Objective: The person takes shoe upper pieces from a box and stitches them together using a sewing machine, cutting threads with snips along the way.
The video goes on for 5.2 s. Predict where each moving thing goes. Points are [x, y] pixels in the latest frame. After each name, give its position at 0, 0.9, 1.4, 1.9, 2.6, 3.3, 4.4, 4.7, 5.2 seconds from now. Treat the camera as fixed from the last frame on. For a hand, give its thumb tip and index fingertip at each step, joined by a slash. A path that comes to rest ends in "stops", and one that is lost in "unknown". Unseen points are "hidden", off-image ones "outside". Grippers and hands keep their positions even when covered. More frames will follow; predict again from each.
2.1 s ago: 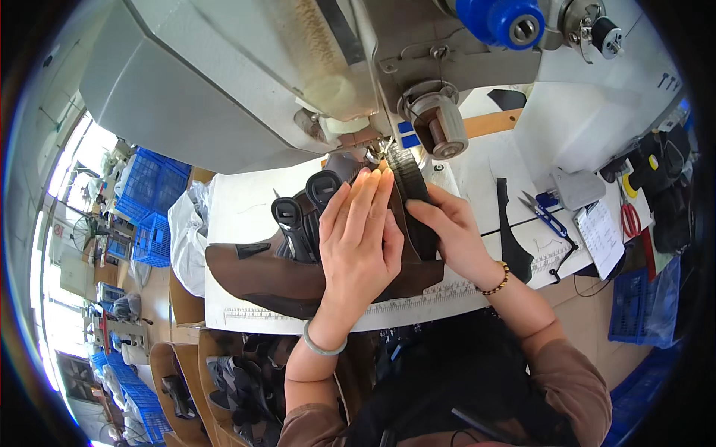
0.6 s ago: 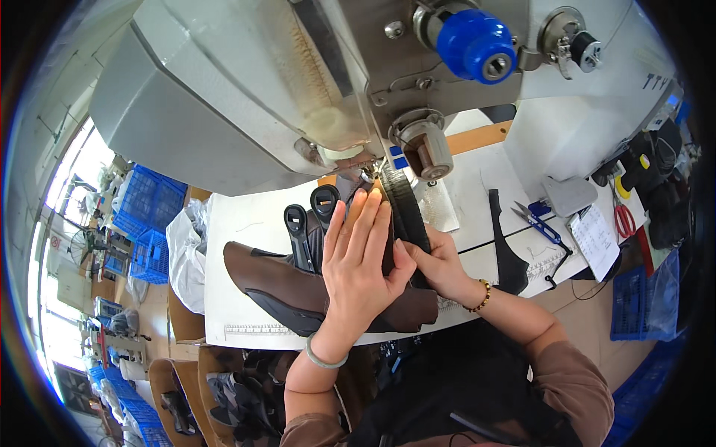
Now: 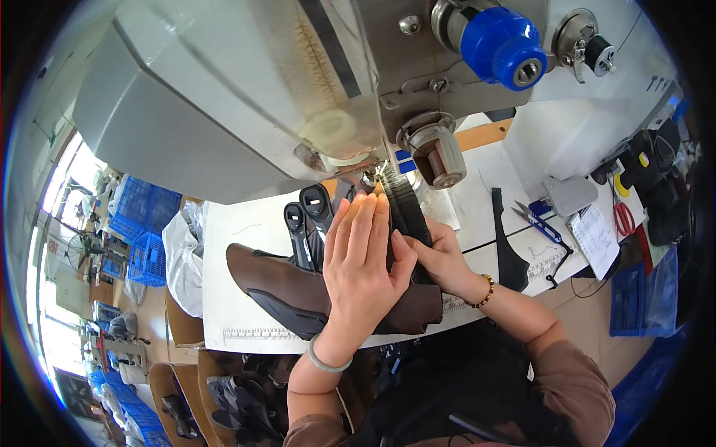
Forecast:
left hand: [393, 237]/[383, 203] [392, 236]/[381, 206] [387, 237]/[380, 206] [393, 238]/[376, 204] [392, 234]/[382, 201] [392, 236]/[381, 205] [389, 231]/[380, 202] [388, 236]/[375, 209] [409, 285]/[383, 213]
right hand: [398, 242]/[384, 224] [398, 240]/[384, 222] [396, 241]/[384, 225] [399, 234]/[385, 221] [400, 238]/[385, 220] [404, 259]/[391, 237] [408, 264]/[394, 242] [405, 258]/[393, 233] [412, 259]/[396, 233]

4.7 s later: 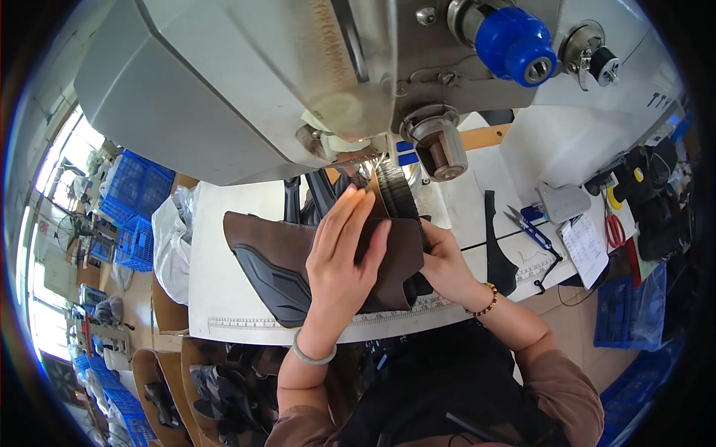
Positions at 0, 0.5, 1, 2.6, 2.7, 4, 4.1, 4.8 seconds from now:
brown and black leather boot upper: [324, 255] [324, 252] [325, 255] [343, 252] [343, 252] [339, 247] [339, 249] [327, 250]
blue thread snips: [531, 230] [531, 230] [531, 230] [533, 271] [528, 275] [422, 215] [417, 219] [529, 231]
left hand: [381, 230]/[370, 202] [400, 281]/[378, 206] [398, 275]/[378, 212] [358, 235]/[340, 218] [360, 234]/[341, 217] [370, 233]/[353, 225] [368, 234]/[357, 215] [380, 256]/[386, 212]
right hand: [397, 254]/[386, 228] [404, 254]/[389, 228] [398, 265]/[387, 236] [533, 276]/[513, 266] [529, 278]/[508, 269] [420, 241]/[423, 210] [418, 246]/[419, 213] [526, 242]/[531, 222]

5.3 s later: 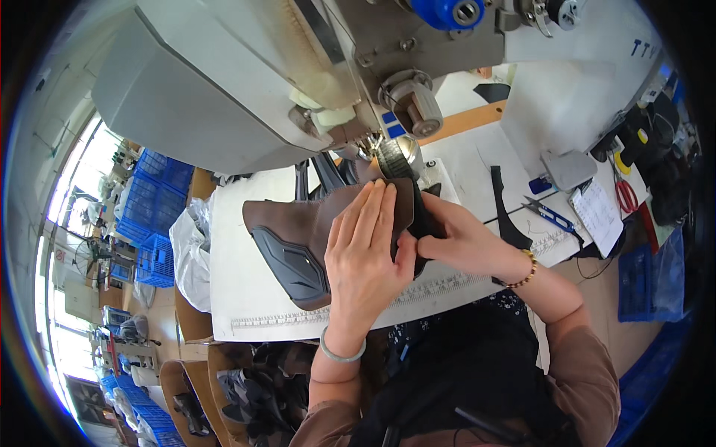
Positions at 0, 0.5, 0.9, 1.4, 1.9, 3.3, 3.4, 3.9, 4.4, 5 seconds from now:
brown and black leather boot upper: [333, 232] [332, 240] [331, 237] [329, 233] [327, 229] [311, 206] [312, 204] [338, 195] stops
left hand: [392, 234]/[391, 191] [402, 230]/[389, 188] [405, 232]/[395, 189] [400, 224]/[384, 179] [397, 217]/[378, 171] [378, 207]/[385, 174] [384, 208]/[387, 173] [352, 199]/[368, 176] [371, 194]/[371, 175] [369, 183]/[371, 175]
right hand: [420, 242]/[403, 199] [408, 235]/[399, 223] [412, 240]/[400, 227] [402, 229]/[392, 215] [398, 220]/[389, 208] [366, 244]/[365, 200] [356, 261]/[358, 209] [443, 171]/[417, 145] [428, 164]/[407, 161] [436, 165]/[409, 159]

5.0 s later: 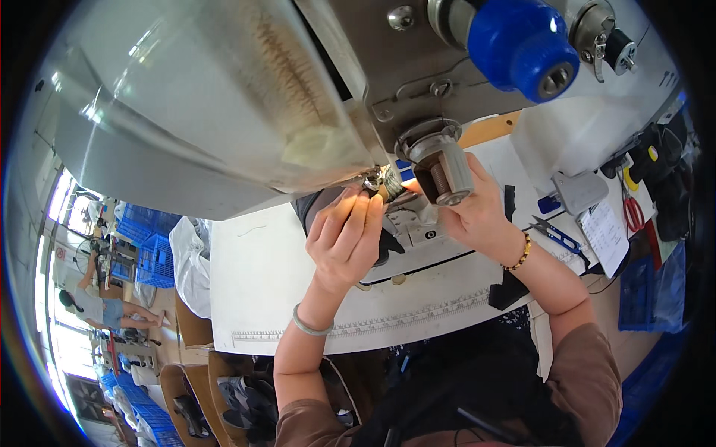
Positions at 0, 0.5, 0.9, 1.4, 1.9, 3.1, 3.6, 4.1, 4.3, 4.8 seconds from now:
brown and black leather boot upper: [338, 221] [344, 221] [348, 226] [334, 222] [319, 228] [318, 266] [319, 263] [313, 258] [312, 258] [313, 248]
left hand: [373, 207]/[375, 201] [371, 205]/[366, 200] [341, 218]/[345, 193] [344, 214]/[354, 197] [354, 227]/[362, 195] [375, 245]/[359, 212] [373, 238]/[378, 221] [374, 234]/[378, 210] [373, 228]/[373, 207] [368, 220]/[368, 205]
right hand: [444, 190]/[416, 185] [437, 187]/[411, 179] [436, 179]/[413, 169] [435, 176]/[407, 165] [424, 150]/[397, 143] [384, 229]/[389, 240] [389, 242]/[408, 249] [387, 236]/[393, 242] [390, 234]/[390, 237] [386, 236]/[382, 233]

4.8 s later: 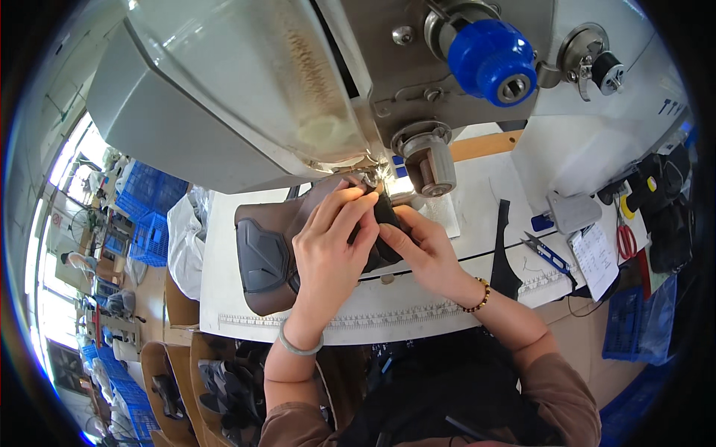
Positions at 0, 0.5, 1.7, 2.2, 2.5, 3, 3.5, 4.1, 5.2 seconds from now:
brown and black leather boot upper: [311, 237] [310, 237] [344, 289] [354, 291] [364, 295] [360, 292] [350, 288] [343, 269] [329, 246]
left hand: [366, 216]/[367, 202] [371, 221]/[334, 179] [384, 221]/[351, 180] [393, 221]/[366, 180] [395, 217]/[368, 176] [354, 195]/[354, 188] [314, 199]/[304, 178] [291, 348]/[311, 325] [384, 259]/[368, 215]
right hand: [382, 233]/[378, 230] [374, 242]/[372, 235] [410, 197]/[395, 201] [415, 208]/[430, 188] [418, 195]/[442, 178] [421, 211]/[450, 197] [414, 200]/[448, 194] [414, 206]/[446, 212] [414, 231]/[395, 213]

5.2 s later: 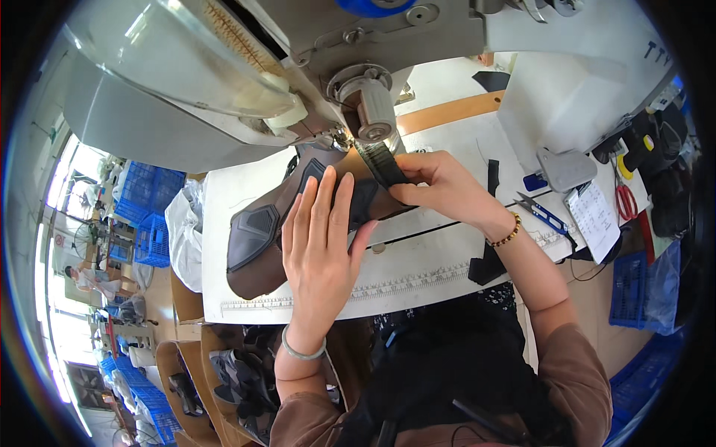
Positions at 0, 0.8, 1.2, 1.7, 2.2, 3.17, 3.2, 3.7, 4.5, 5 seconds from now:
brown and black leather boot upper: [311, 218] [306, 218] [311, 204] [307, 209] [310, 211] [306, 203] [307, 202] [306, 202] [307, 202] [312, 212]
left hand: [368, 226]/[344, 182] [369, 222]/[355, 179] [367, 222]/[345, 178] [369, 218]/[348, 192] [376, 214]/[351, 191] [370, 211]/[350, 185] [370, 211]/[350, 184] [371, 206]/[351, 174] [360, 209]/[357, 176] [350, 208]/[356, 178]
right hand: [398, 195]/[376, 179] [399, 192]/[380, 185] [399, 208]/[385, 188] [381, 204]/[372, 205] [377, 204]/[359, 184] [382, 211]/[365, 192] [382, 211]/[365, 193] [383, 203]/[366, 183] [390, 203]/[372, 197] [389, 205]/[369, 190]

